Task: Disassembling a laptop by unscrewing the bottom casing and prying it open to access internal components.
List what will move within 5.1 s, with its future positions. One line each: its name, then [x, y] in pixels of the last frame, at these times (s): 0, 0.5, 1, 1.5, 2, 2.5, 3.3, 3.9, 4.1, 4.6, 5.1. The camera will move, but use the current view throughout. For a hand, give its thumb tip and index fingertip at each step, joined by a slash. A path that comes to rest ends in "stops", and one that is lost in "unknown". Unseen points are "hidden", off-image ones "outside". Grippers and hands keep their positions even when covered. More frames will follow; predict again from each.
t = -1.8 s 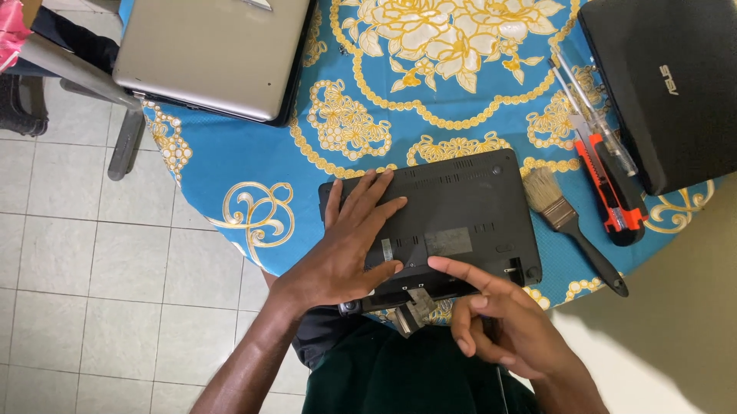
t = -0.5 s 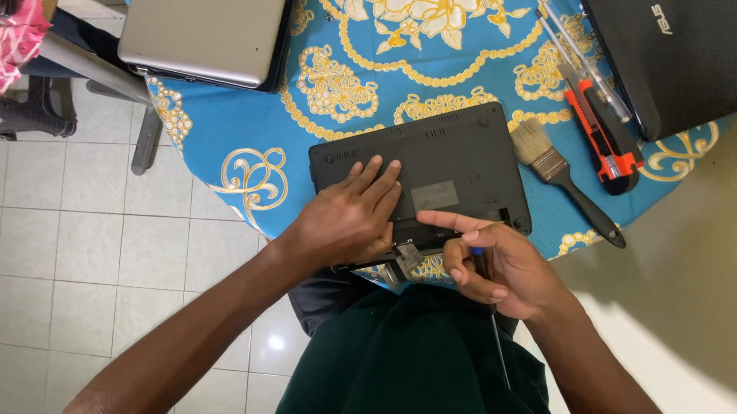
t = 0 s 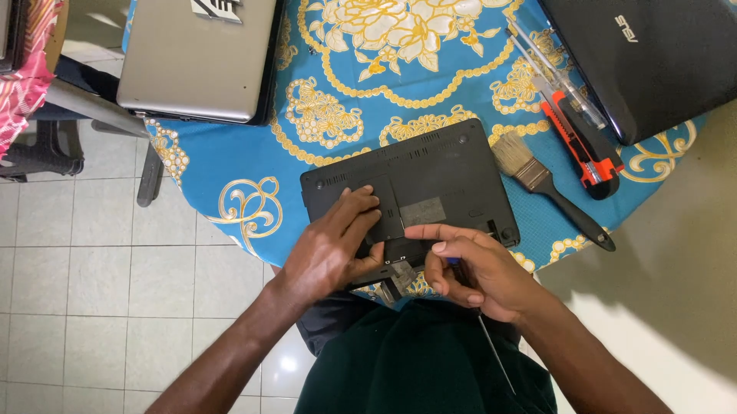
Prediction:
small memory cover panel: [378, 207] [358, 215] [360, 202] [391, 235] [294, 258] [242, 213] [264, 216] [272, 218] [275, 215] hidden hidden
blue-handled screwdriver: [478, 313] [475, 306] [468, 298] [463, 291] [497, 306] [489, 293] [487, 286] [582, 291] [573, 282] [549, 273] [546, 270]
left hand: [385, 243]/[379, 215] [359, 214]/[367, 193] [332, 208]/[340, 194] [357, 234]/[369, 222] [260, 267]/[269, 258] [238, 240]/[228, 226] [251, 249]/[245, 242] [243, 230]/[236, 218] [263, 229]/[254, 213] [355, 197]/[331, 170] [374, 249]/[346, 163]
right hand: [443, 250]/[408, 230] [442, 240]/[408, 219] [428, 242]/[403, 220] [416, 252]/[426, 270] [452, 298]/[435, 291] [446, 286]/[429, 277] [448, 283]/[430, 270] [543, 258]/[520, 243] [527, 251]/[521, 233] [498, 259]/[513, 234] [496, 258]/[511, 231]

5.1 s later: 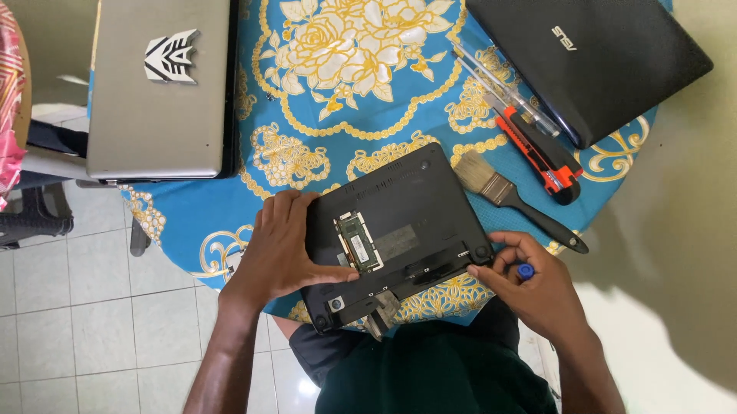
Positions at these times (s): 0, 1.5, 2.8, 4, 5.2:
small blue netbook with black underside: [388, 233] [357, 269] [417, 299] [409, 265] [408, 274]
blue-handled screwdriver: [526, 275] [514, 265] [521, 335] [450, 359] [562, 344]
left hand: [356, 278]/[318, 197] [238, 296]/[283, 275] outside/[414, 343] [419, 342]/[405, 263] [293, 346]/[302, 275]
right hand: [476, 270]/[489, 240] [466, 245]/[480, 222] [502, 303]/[497, 302] [424, 347]/[436, 221] [520, 320]/[527, 248]

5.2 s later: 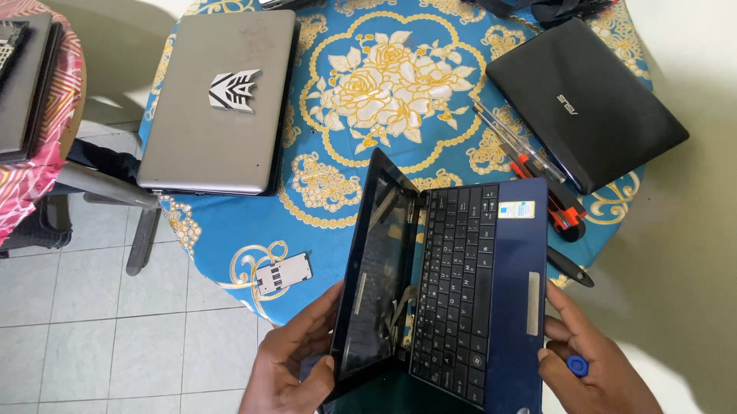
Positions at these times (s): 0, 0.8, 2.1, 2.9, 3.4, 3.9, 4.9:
small blue netbook with black underside: [443, 287] [424, 288] [405, 267] [415, 274] [455, 278] [453, 273] [447, 261]
blue-handled screwdriver: [577, 366] [573, 352] [529, 347] [565, 330] [629, 315] [617, 329] hidden
left hand: [336, 348]/[346, 283] [281, 327]/[286, 281] [260, 273]/[260, 243] [275, 308]/[274, 282] [341, 339]/[323, 303] [341, 327]/[324, 299] [467, 352]/[438, 280]
right hand: [538, 341]/[541, 278] [542, 336]/[534, 290] [484, 334]/[481, 327] [521, 315]/[524, 305] [575, 283]/[576, 270] [569, 297]/[557, 268] [542, 322]/[524, 261]

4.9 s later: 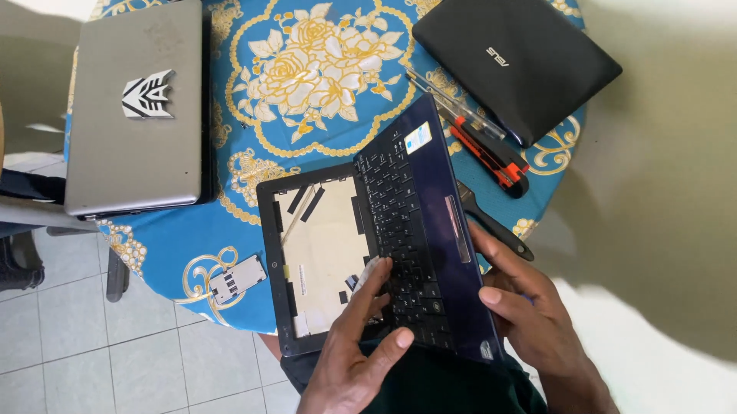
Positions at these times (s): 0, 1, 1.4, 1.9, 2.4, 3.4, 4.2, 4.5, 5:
small blue netbook with black underside: [386, 241] [385, 232] [365, 237] [364, 242] [356, 246] [337, 255] [339, 252] [337, 254] [331, 266]
blue-handled screwdriver: hidden [510, 308] [450, 317] [437, 318] [425, 316] [478, 298] [469, 287] [456, 276] [463, 296]
left hand: [409, 331]/[383, 261] [428, 344]/[415, 261] [396, 344]/[386, 260] [380, 342]/[370, 252] [343, 345]/[336, 285] [311, 323]/[287, 291] [327, 304]/[297, 268] [327, 327]/[286, 286] [339, 314]/[304, 275]
right hand: [482, 287]/[466, 228] [459, 291]/[462, 207] [418, 300]/[419, 220] [404, 295]/[388, 231] [382, 308]/[364, 257] [447, 284]/[426, 269] [443, 279]/[426, 262] [426, 267]/[417, 241] [422, 279]/[418, 267]

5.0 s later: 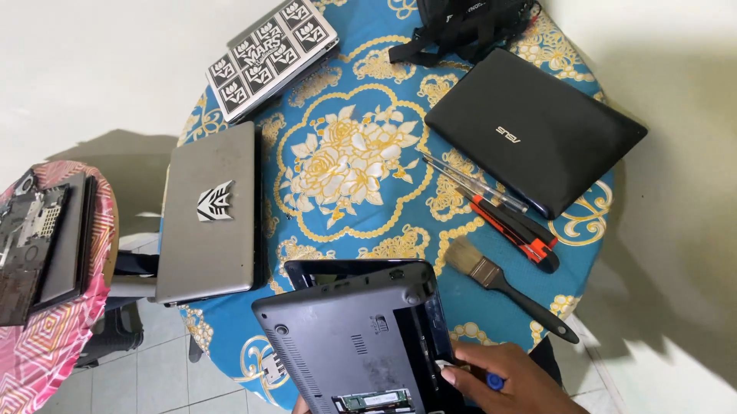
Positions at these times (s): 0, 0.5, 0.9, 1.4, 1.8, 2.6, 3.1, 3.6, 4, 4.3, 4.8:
small blue netbook with black underside: [363, 345] [386, 330] [381, 340] [365, 345] [368, 343] [374, 341] [372, 344] [370, 339] [367, 339] [366, 337] [362, 336]
blue-handled screwdriver: [495, 382] [485, 338] [464, 340] [458, 342] [437, 351] [423, 330] [423, 327] [428, 327] [425, 326] [428, 332] [479, 388]
left hand: [373, 394]/[342, 350] [381, 401]/[348, 371] [354, 398]/[338, 365] [339, 389]/[335, 358] [320, 395]/[329, 362] [336, 405]/[311, 360] [332, 399]/[326, 360] [327, 396]/[339, 348] [320, 392]/[335, 350] [314, 388]/[320, 351] [316, 388]/[332, 363]
right hand: [448, 364]/[449, 345] [448, 331]/[457, 310] [430, 331]/[439, 300] [424, 333]/[419, 312] [400, 356]/[413, 347] [400, 348]/[419, 349] [399, 345]/[418, 347] [402, 343]/[421, 345] [399, 341]/[420, 343] [397, 343]/[408, 345] [441, 396]/[433, 384]

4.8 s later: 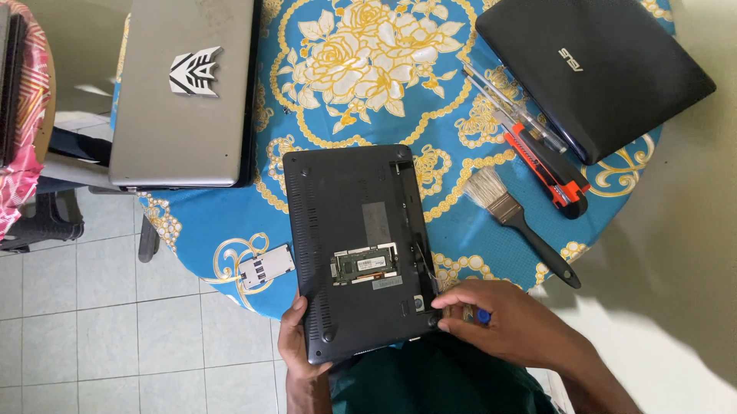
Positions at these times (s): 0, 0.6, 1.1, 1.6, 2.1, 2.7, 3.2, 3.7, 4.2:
small blue netbook with black underside: [360, 253] [357, 251] [358, 250] [353, 252] [345, 251] [360, 253] [361, 253] [357, 253] [356, 256]
blue-handled screwdriver: [483, 316] [477, 310] [478, 314] [469, 318] [521, 298] [500, 306] [511, 292] [524, 277] [531, 328]
left hand: [301, 299]/[320, 277] [299, 309]/[313, 297] [294, 304]/[312, 297] [302, 326]/[288, 306] [321, 344]/[281, 306] [293, 304]/[318, 279] [295, 306]/[314, 276] [312, 342]/[298, 298] [293, 333]/[272, 300]
right hand: [442, 320]/[431, 308] [440, 320]/[427, 311] [441, 320]/[429, 314] [433, 318]/[429, 316] [390, 313]/[391, 289] [363, 320]/[364, 284] [358, 321]/[369, 282] [479, 256]/[455, 250] [411, 348]/[417, 301]

